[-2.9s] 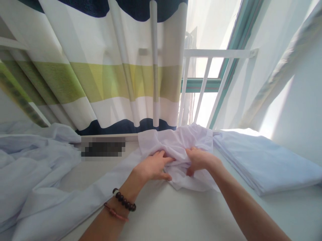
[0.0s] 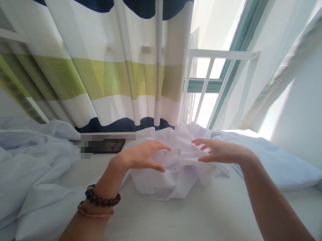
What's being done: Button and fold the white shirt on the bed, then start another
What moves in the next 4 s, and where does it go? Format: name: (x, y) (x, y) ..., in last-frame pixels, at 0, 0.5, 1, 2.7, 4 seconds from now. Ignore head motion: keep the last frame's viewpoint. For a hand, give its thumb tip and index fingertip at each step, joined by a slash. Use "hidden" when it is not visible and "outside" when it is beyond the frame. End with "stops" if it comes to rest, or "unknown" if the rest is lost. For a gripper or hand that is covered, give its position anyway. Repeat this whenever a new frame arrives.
white button-up shirt: (176, 162) (180, 175) (178, 179) (176, 161) (180, 163)
left hand: (164, 169)/(171, 151) (174, 168)/(173, 168) (161, 164)/(156, 172) (164, 116)/(157, 102) (141, 149)/(148, 148)
right hand: (200, 160)/(191, 144) (201, 157)/(198, 157) (195, 169)/(191, 167) unknown

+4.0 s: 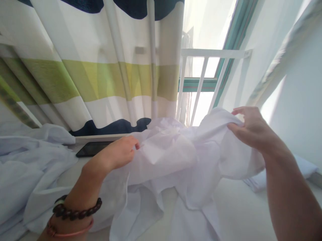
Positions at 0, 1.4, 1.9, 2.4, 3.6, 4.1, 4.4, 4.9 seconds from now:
white button-up shirt: (176, 164) (165, 176) (164, 178) (157, 178) (166, 171) (166, 173) (165, 174) (172, 172)
left hand: (137, 151)/(144, 150) (164, 156)/(170, 152) (166, 152)/(166, 154) (167, 156)/(166, 145) unknown

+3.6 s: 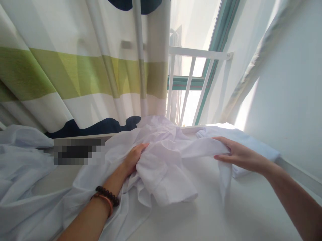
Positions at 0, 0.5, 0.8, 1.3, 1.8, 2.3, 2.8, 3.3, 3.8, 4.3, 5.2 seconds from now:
white button-up shirt: (156, 169) (156, 170) (155, 172) (162, 169) (159, 171) (163, 166) (159, 165) (159, 166) (162, 173) (165, 177) (167, 183)
right hand: (216, 153)/(210, 141) (228, 147)/(227, 133) (176, 151)/(184, 159) (201, 148)/(199, 150) (175, 151)/(175, 149) (179, 141)/(179, 131) (203, 133)/(196, 132) (174, 153)/(173, 149) (219, 166)/(210, 167) (192, 201)/(182, 181) (202, 181)/(200, 164)

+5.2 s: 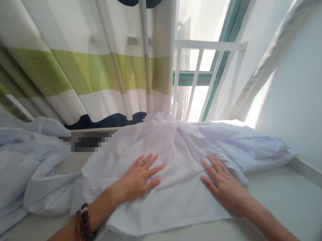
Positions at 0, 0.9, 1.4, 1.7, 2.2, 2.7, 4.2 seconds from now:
white button-up shirt: (169, 174) (168, 177) (167, 177) (167, 177) (166, 175) (167, 179) (160, 174)
left hand: (158, 180)/(165, 166) (157, 178)/(160, 162) (154, 167)/(157, 154) (155, 170)/(158, 158) (152, 163)/(155, 152) (155, 178)/(154, 162) (139, 136)/(133, 129)
right hand: (204, 175)/(202, 159) (201, 179)/(200, 172) (199, 180)/(194, 164) (198, 183)/(195, 167) (201, 184)/(209, 196) (202, 186)/(216, 203) (182, 142)/(187, 141)

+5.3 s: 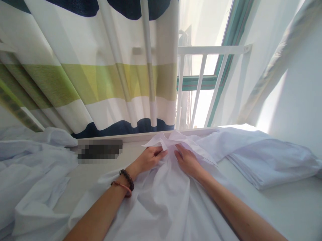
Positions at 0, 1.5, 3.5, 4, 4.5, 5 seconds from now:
white button-up shirt: (167, 189) (169, 189) (169, 191) (175, 188) (173, 189) (171, 191)
left hand: (167, 152)/(165, 158) (153, 166)/(157, 154) (163, 144)/(158, 135) (162, 152)/(165, 146) (149, 168)/(150, 163) (169, 157)/(168, 160)
right hand: (175, 151)/(171, 146) (179, 153)/(176, 139) (184, 140)/(180, 140) unknown

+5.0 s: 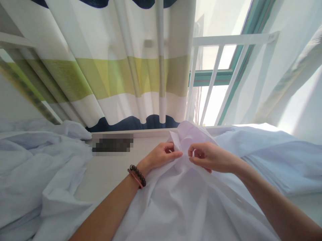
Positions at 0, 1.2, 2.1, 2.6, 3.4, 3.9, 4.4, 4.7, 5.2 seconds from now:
white button-up shirt: (185, 187) (183, 178) (166, 184) (166, 185) (176, 181) (174, 178) (175, 184) (180, 181) (178, 179)
left hand: (183, 153)/(180, 156) (179, 163)/(182, 163) (113, 150)/(118, 145) (118, 150)/(120, 144) (173, 168)/(169, 161) (171, 146)/(168, 149) (175, 155)/(175, 158) (174, 158)/(179, 157) (173, 159)/(177, 158)
right hand: (192, 161)/(192, 162) (179, 158)/(183, 159) (177, 155)/(180, 157) (177, 155)/(180, 158) (175, 151)/(178, 153) (174, 144)/(177, 147) (178, 150)/(181, 154) (179, 150)/(183, 154) (177, 161)/(180, 155)

